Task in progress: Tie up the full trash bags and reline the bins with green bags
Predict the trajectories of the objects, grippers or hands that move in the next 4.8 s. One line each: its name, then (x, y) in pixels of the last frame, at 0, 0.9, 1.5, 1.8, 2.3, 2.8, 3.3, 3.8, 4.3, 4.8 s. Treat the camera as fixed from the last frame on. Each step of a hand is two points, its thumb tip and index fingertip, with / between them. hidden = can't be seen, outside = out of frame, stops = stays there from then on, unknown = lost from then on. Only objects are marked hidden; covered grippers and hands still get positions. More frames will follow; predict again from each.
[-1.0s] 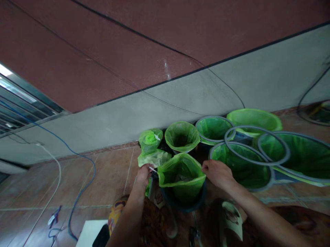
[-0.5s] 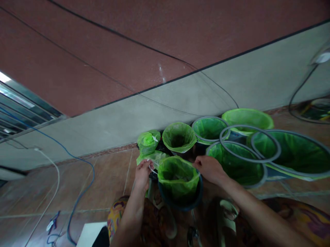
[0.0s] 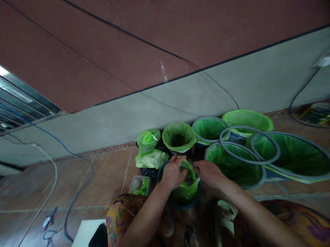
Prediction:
green trash bag with white drawstring: (186, 185) (184, 186) (183, 183) (182, 190) (180, 185) (176, 185) (172, 183) (173, 183) (175, 185) (176, 184)
left hand: (184, 170)/(184, 158) (192, 174)/(191, 175) (176, 157)/(177, 151) (178, 157)/(183, 148) (178, 168)/(181, 174) (177, 167)/(178, 172) (181, 167)/(184, 173) (178, 168)/(180, 169) stops
right hand: (196, 168)/(195, 172) (190, 159)/(189, 162) (188, 151)/(189, 156) (171, 171)/(171, 170) (179, 155)/(178, 162) (188, 180)/(190, 182) (173, 155)/(178, 161) (183, 174)/(183, 179) (179, 167)/(176, 167) (180, 167)/(181, 167)

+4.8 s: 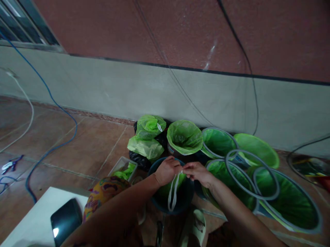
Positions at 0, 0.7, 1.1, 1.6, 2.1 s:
left hand: (181, 172)/(180, 173) (176, 169)/(173, 173) (184, 173)/(182, 174) (181, 168)/(181, 171) (178, 173)/(180, 172)
right hand: (182, 171)/(182, 171) (187, 165)/(192, 173) (181, 165)/(187, 173) (181, 172)/(180, 172) (182, 175)/(182, 178)

